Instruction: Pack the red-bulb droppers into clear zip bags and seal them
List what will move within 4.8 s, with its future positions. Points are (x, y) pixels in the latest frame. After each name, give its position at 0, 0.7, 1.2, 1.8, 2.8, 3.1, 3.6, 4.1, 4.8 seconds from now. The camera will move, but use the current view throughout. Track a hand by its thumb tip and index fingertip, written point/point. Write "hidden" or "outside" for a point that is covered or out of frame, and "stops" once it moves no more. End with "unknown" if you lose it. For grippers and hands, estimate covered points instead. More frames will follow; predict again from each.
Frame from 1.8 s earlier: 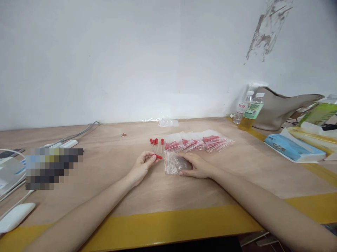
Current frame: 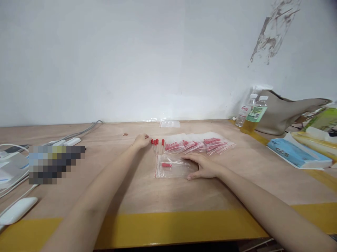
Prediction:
red-bulb dropper: (155, 147) (142, 155) (161, 168) (164, 173) (171, 174) (177, 174) stops
red-bulb dropper: (153, 146) (153, 146) (153, 146) (153, 146) (153, 146) (153, 146) (152, 149) (141, 149) (152, 170)
left hand: (152, 137)/(151, 136) (135, 149)/(133, 147) (153, 168)/(151, 166) (158, 173)/(157, 172) (167, 171)/(162, 173) (168, 173)/(156, 174) (152, 147)/(148, 147) (138, 140)/(135, 137) (146, 164)/(142, 163)

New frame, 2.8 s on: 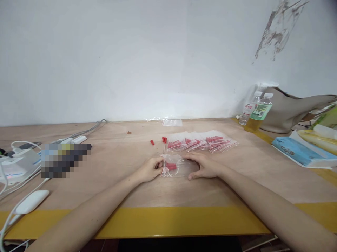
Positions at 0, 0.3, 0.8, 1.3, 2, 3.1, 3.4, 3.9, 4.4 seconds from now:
red-bulb dropper: (155, 147) (155, 147) (155, 146) (144, 147) (155, 166) (161, 170) (170, 167) (178, 164) (177, 160)
left hand: (169, 168)/(165, 170) (170, 170)/(159, 171) (155, 145)/(151, 145) (141, 138)/(138, 135) (149, 161)/(145, 160) (154, 172)/(149, 170) (165, 169)/(160, 167) (166, 169)/(165, 172) (166, 171)/(168, 165)

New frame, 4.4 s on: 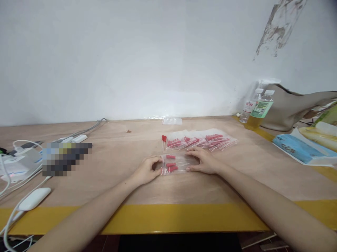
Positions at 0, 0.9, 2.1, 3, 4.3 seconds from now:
red-bulb dropper: (163, 143) (164, 140) (164, 160) (175, 158) (175, 158)
red-bulb dropper: (165, 143) (165, 143) (165, 143) (165, 143) (147, 154)
left hand: (165, 169)/(167, 163) (165, 131)/(163, 132) (160, 161)/(157, 159) (162, 146)/(158, 144) (143, 149)/(140, 148)

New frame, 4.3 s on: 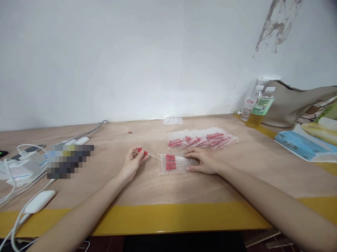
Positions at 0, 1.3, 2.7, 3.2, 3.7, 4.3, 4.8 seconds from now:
red-bulb dropper: (149, 155) (150, 157) (166, 162) (168, 163) (174, 164) hidden hidden
left hand: (144, 150)/(141, 148) (147, 153)/(143, 151) (159, 165)/(155, 161) (161, 164)/(157, 162) (167, 167)/(168, 163) (163, 168)/(164, 153) (158, 165)/(163, 165)
right hand: (189, 171)/(183, 157) (188, 171)/(183, 157) (189, 171)/(184, 157) (189, 171)/(183, 157) (188, 172)/(182, 156) (188, 174)/(183, 160) (189, 178)/(182, 160)

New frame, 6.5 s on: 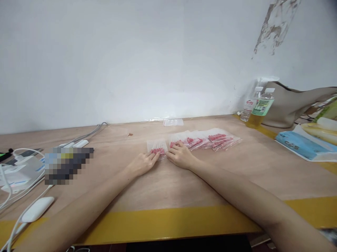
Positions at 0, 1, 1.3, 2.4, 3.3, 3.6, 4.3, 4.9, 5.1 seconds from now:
clear zip bag: (157, 148) (157, 151) (155, 150) (155, 151) (146, 149) (138, 147) stops
clear zip bag of droppers: (176, 141) (176, 141) (176, 141) (176, 141) (176, 141) (177, 142) (169, 144) stops
left hand: (156, 158)/(160, 155) (152, 159)/(153, 159) (162, 157)/(163, 155) (151, 158)/(150, 159) (149, 158)/(152, 149) (155, 154)/(156, 147) (168, 153)/(167, 154) (176, 150)/(177, 152) (176, 150)/(175, 152)
right hand: (169, 154)/(169, 155) (170, 151)/(171, 155) (167, 152)/(169, 155) (171, 151)/(172, 154) (186, 149)/(183, 144) (188, 148)/(184, 144) (181, 148)/(181, 151) stops

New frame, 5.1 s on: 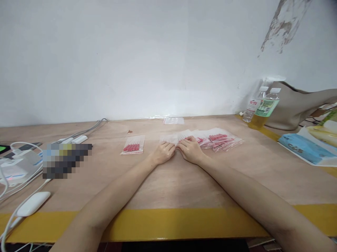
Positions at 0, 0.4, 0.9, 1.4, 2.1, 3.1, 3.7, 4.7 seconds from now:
clear zip bag of droppers: (168, 141) (168, 142) (168, 143) (150, 138) (135, 145) stops
clear zip bag of droppers: (184, 137) (184, 137) (184, 137) (184, 140) (172, 142) (168, 143) (169, 142) (173, 142)
left hand: (175, 149)/(174, 150) (164, 150)/(166, 150) (151, 147)/(152, 145) (151, 140)/(149, 138) (173, 155)/(177, 148) (174, 149)/(175, 150) (173, 149)/(175, 149) (167, 149)/(168, 149)
right hand: (179, 147)/(179, 149) (178, 146)/(179, 148) (182, 144)/(182, 145) (182, 151)/(182, 142) (184, 152)/(176, 143) (179, 146)/(178, 149) stops

